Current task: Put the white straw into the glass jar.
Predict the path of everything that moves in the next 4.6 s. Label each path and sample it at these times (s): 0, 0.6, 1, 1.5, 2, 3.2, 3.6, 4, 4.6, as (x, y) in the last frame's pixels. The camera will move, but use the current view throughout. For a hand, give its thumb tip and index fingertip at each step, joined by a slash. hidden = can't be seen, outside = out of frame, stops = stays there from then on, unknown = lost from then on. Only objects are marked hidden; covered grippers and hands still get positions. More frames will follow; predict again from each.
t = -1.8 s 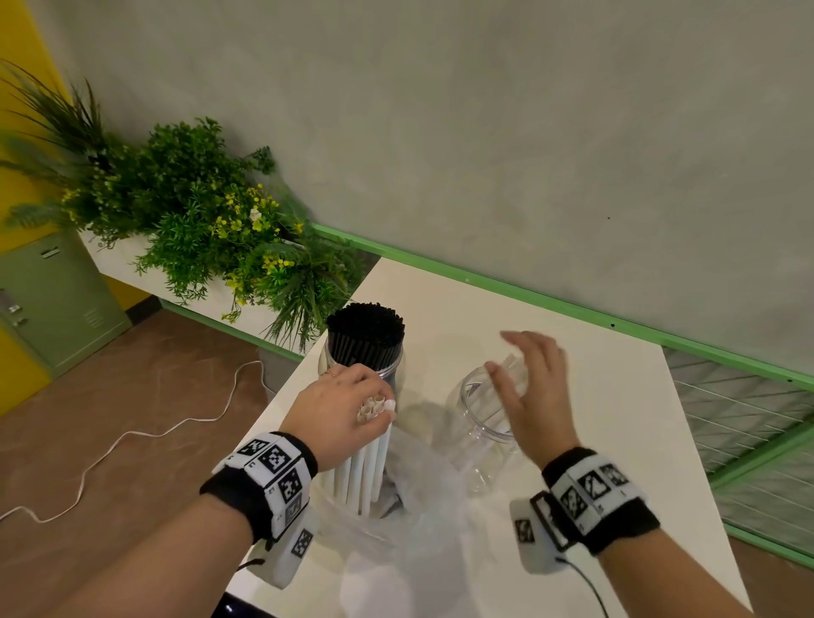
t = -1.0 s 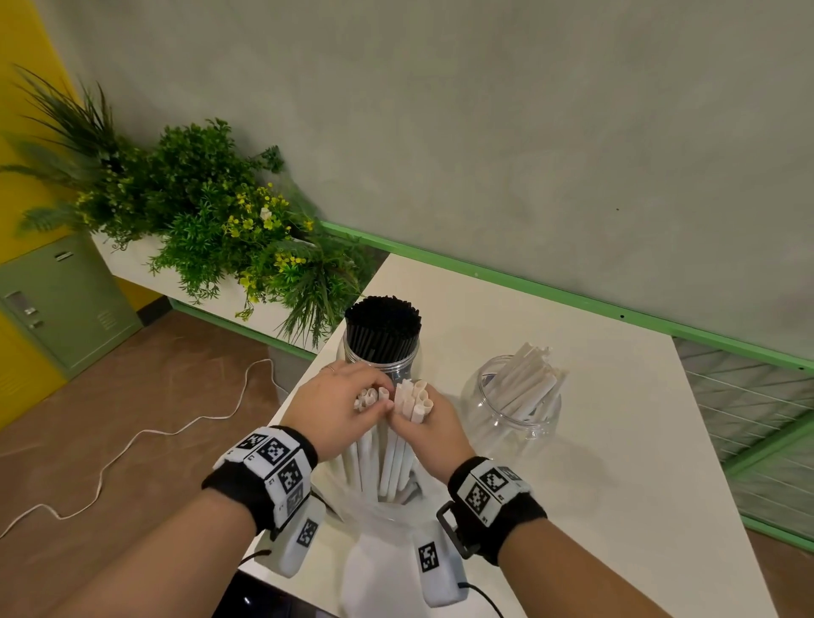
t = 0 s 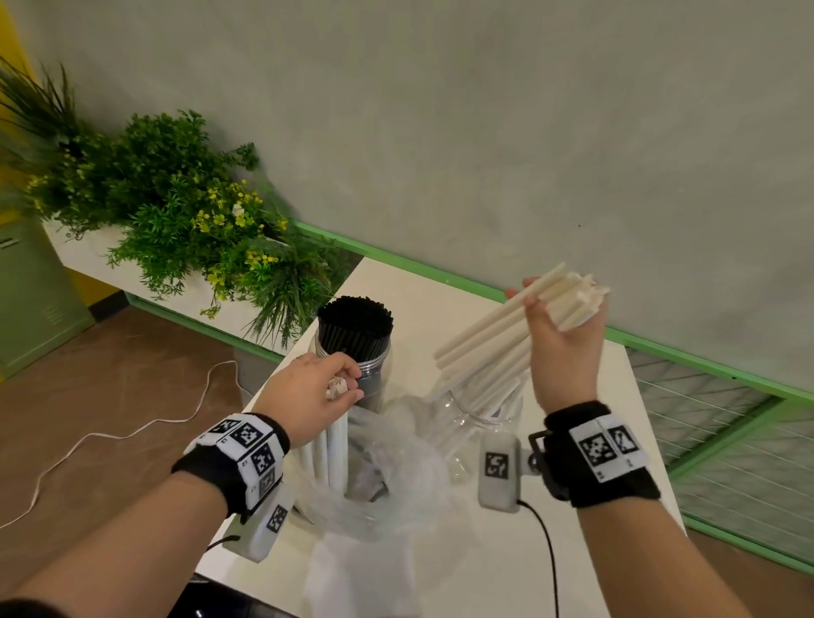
bunch of white wrapped straws: (515, 338) (530, 347) (484, 380) (479, 394) (472, 397) (476, 387) (472, 394) stops
right hand: (534, 299)/(558, 284) (554, 304)/(579, 293) (490, 351)/(503, 336) (484, 366)/(505, 344) (514, 376)/(508, 349) (481, 351)/(487, 324) (475, 380)/(459, 363) (501, 358)/(492, 355) (488, 364)/(489, 337)

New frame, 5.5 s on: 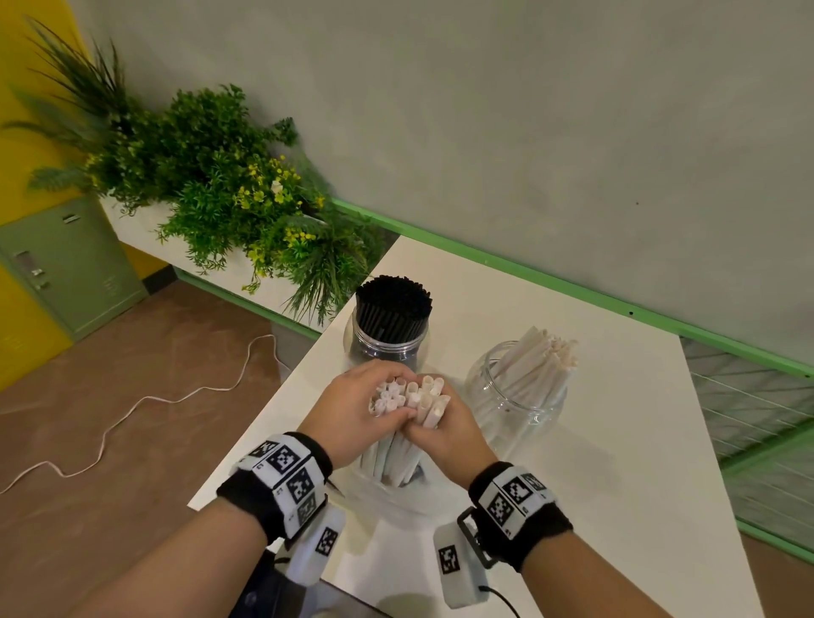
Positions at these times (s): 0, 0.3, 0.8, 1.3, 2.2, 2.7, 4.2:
bunch of white wrapped straws: (417, 431) (427, 430) (452, 413) (602, 329) (521, 384) (513, 389) hidden
left hand: (410, 414)/(416, 379) (413, 405)/(414, 393) (401, 398)/(400, 394) stops
right hand: (399, 420)/(408, 389) (412, 415)/(424, 397) (457, 370)/(484, 341) (625, 280)/(675, 255) (527, 348)/(548, 328) (549, 367)/(532, 353) (543, 340)/(552, 311)

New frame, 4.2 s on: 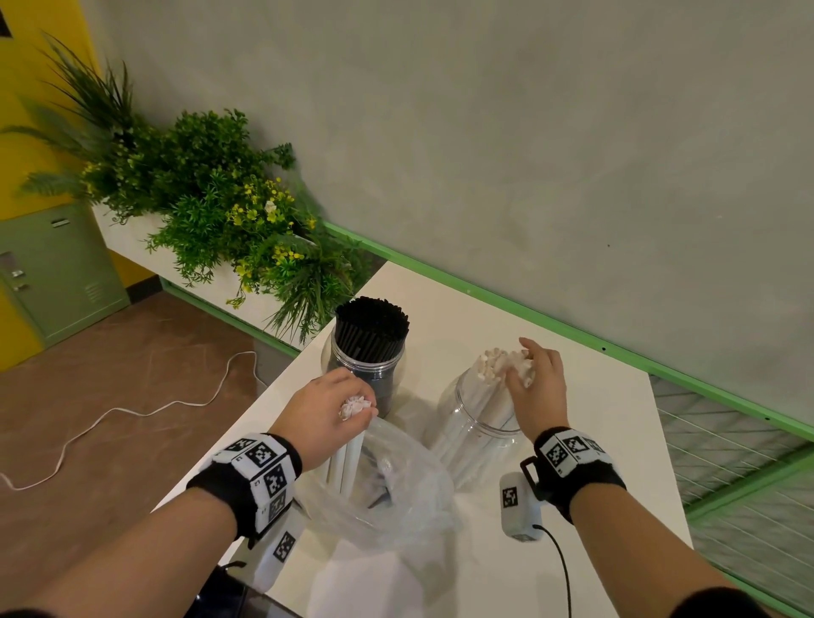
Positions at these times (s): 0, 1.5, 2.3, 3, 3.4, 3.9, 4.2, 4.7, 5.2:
bunch of white wrapped straws: (346, 454) (344, 450) (336, 444) (317, 437) (327, 434) (331, 433) stops
bunch of white wrapped straws: hidden hidden hidden (364, 450) (380, 437) (504, 350) (523, 348) (502, 367) (491, 405)
left hand: (372, 410)/(373, 413) (370, 407)/(372, 409) (359, 428)/(358, 379) (337, 418)/(344, 403) (349, 406)/(362, 397) (357, 402)/(367, 396) stops
right hand: (513, 368)/(522, 340) (474, 361)/(487, 354) (344, 452)/(371, 379) (342, 431)/(350, 416) (374, 410)/(392, 387) (531, 315)/(564, 297) (543, 313)/(570, 297) (514, 333)/(530, 321) (532, 413)/(559, 391)

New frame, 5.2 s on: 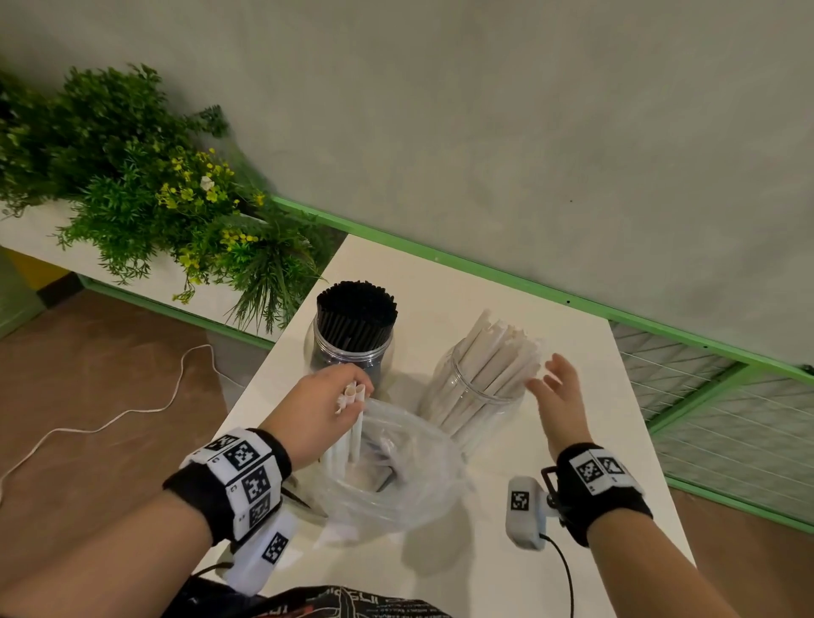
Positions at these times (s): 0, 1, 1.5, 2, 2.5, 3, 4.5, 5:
bunch of white wrapped straws: (345, 435) (343, 430) (343, 431) (344, 430) (329, 426) (333, 420) (415, 378) (455, 361)
left hand: (362, 396)/(372, 390) (360, 395)/(369, 387) (362, 397)/(370, 390) (359, 399)/(368, 392) (343, 441)/(343, 354) (313, 424)/(326, 395) (385, 472)/(384, 382) (428, 445)/(434, 407)
right hand: (528, 379)/(549, 354) (502, 350)/(512, 316) (466, 344)/(479, 322) (479, 326)/(484, 309) (353, 444)/(369, 372) (306, 437)/(321, 397) (411, 342)/(414, 329) (435, 344)/(440, 318)

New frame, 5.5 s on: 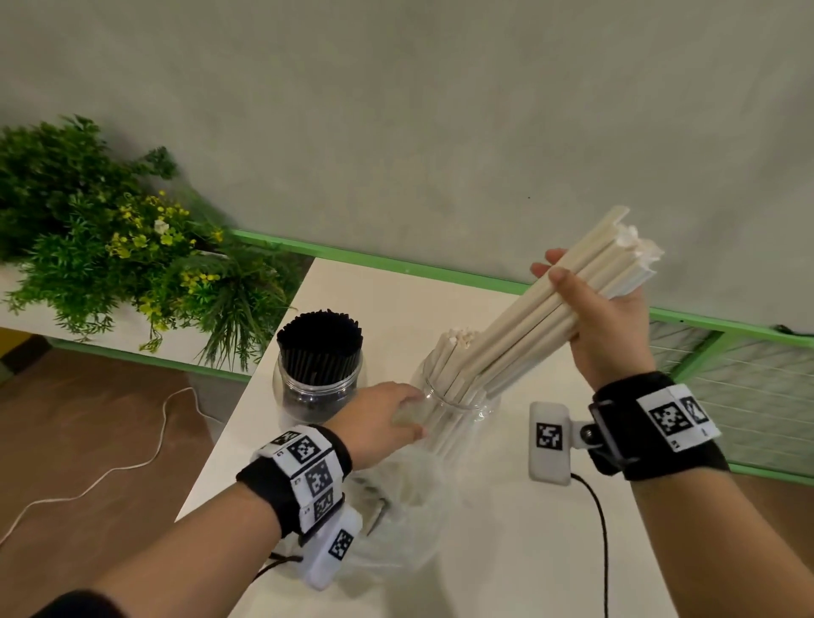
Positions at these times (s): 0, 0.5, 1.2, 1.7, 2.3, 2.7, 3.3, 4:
bunch of white wrapped straws: (544, 319) (504, 320) (472, 355) (474, 352) (468, 367) (471, 371) (466, 370) (467, 357)
left hand: (427, 426)/(424, 389) (429, 420)/(443, 380) (452, 397)/(431, 348) (498, 380)/(468, 335) (480, 358)/(447, 313) (469, 326)/(481, 309) (470, 368)/(437, 323) (489, 373)/(460, 322)
right hand: (553, 272)/(560, 258) (497, 281)/(505, 271) (501, 366)/(518, 326) (463, 393)/(464, 349) (458, 381)/(487, 333) (462, 382)/(484, 335) (464, 375)/(479, 323) (456, 391)/(474, 325)

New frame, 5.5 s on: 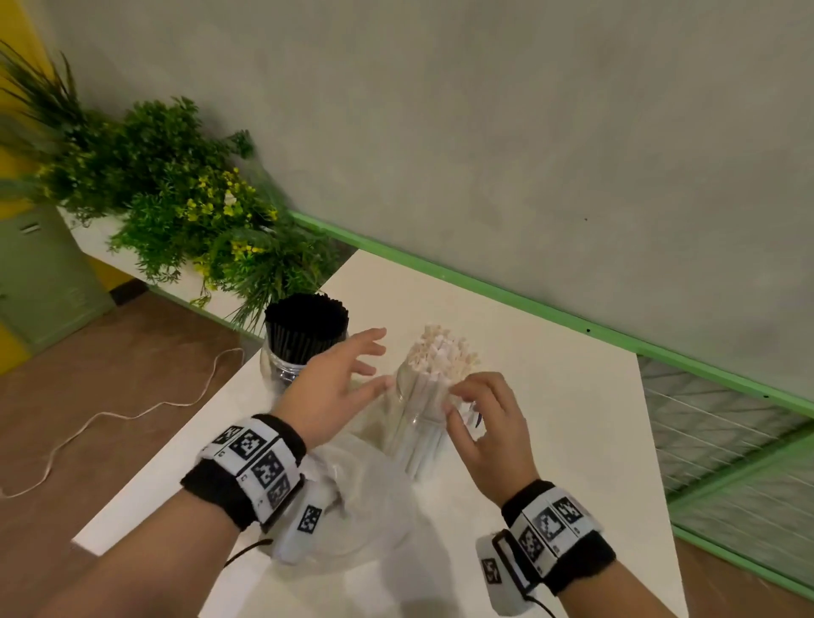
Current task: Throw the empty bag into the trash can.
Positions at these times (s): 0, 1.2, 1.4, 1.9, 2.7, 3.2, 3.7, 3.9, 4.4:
clear plastic bag: (352, 502) (296, 491) (296, 480) (265, 469) (259, 413) (267, 393) (344, 366) (341, 336) (329, 380)
left hand: (392, 379)/(390, 332) (218, 415)/(218, 429) (206, 403)/(226, 412) (164, 350)/(147, 354) (201, 364)/(203, 368) (118, 242)/(151, 261) (238, 410)/(259, 398) (238, 366)/(244, 386) (231, 373)/(228, 390)
right hand: (450, 406)/(450, 392) (425, 517)/(423, 516) (437, 523)/(394, 516) (488, 483)/(452, 486) (380, 315)/(370, 325) (482, 303)/(495, 317) (545, 304)/(539, 314) (479, 353)/(480, 345) (432, 451)/(425, 465)

